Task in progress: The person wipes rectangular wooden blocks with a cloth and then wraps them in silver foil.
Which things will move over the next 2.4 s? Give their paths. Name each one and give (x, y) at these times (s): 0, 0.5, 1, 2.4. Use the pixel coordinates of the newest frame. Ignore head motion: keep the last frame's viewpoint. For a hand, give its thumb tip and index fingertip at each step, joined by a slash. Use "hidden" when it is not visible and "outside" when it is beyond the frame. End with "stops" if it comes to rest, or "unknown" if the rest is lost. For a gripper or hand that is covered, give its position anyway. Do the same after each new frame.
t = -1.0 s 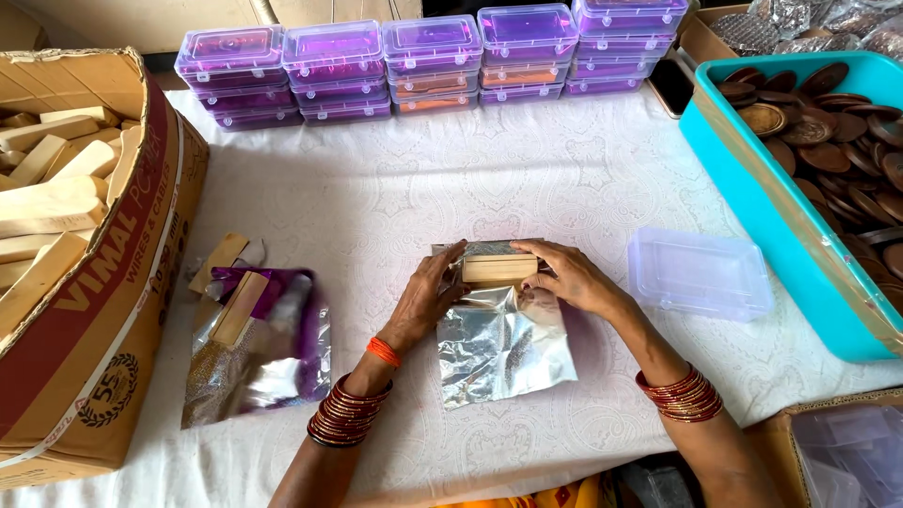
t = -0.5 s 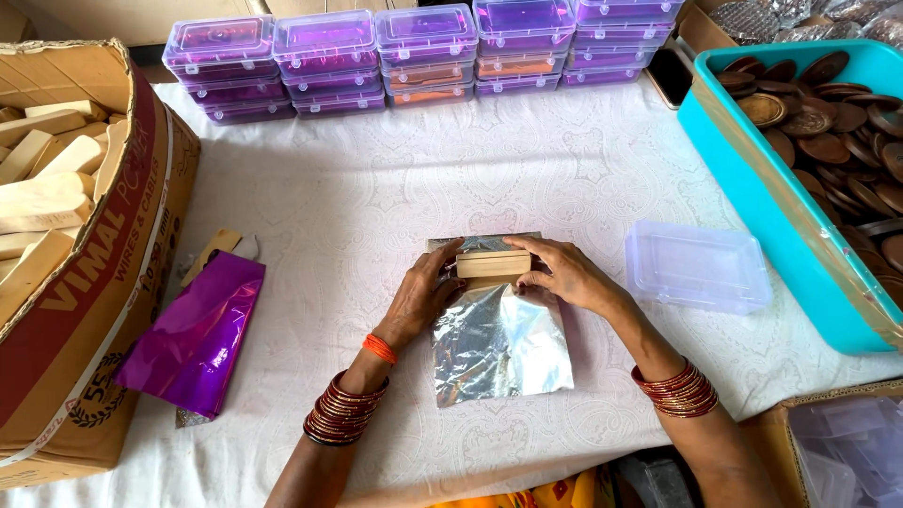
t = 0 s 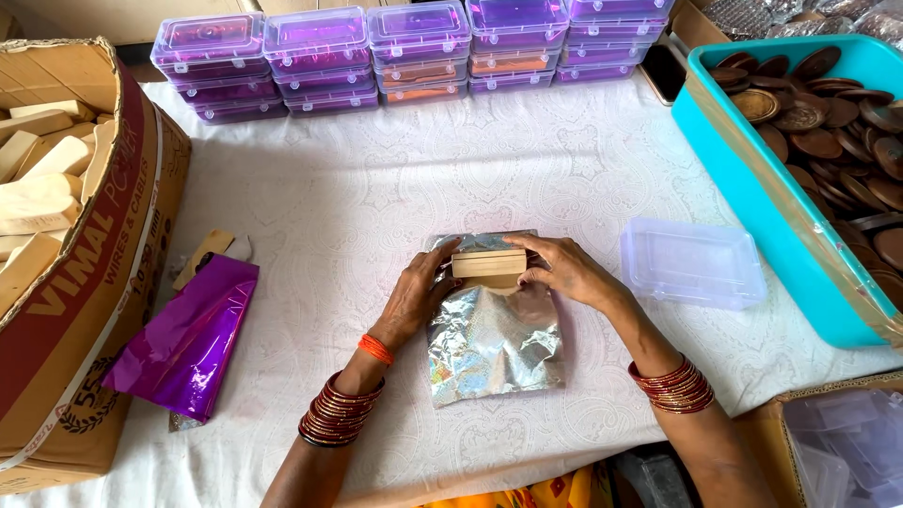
left hand: (457, 281)/(459, 241) (464, 292)/(458, 244) (464, 301)/(463, 251) (446, 255)/(449, 248)
right hand: (522, 283)/(504, 239) (515, 296)/(505, 253) (518, 306)/(502, 257) (521, 257)/(526, 251)

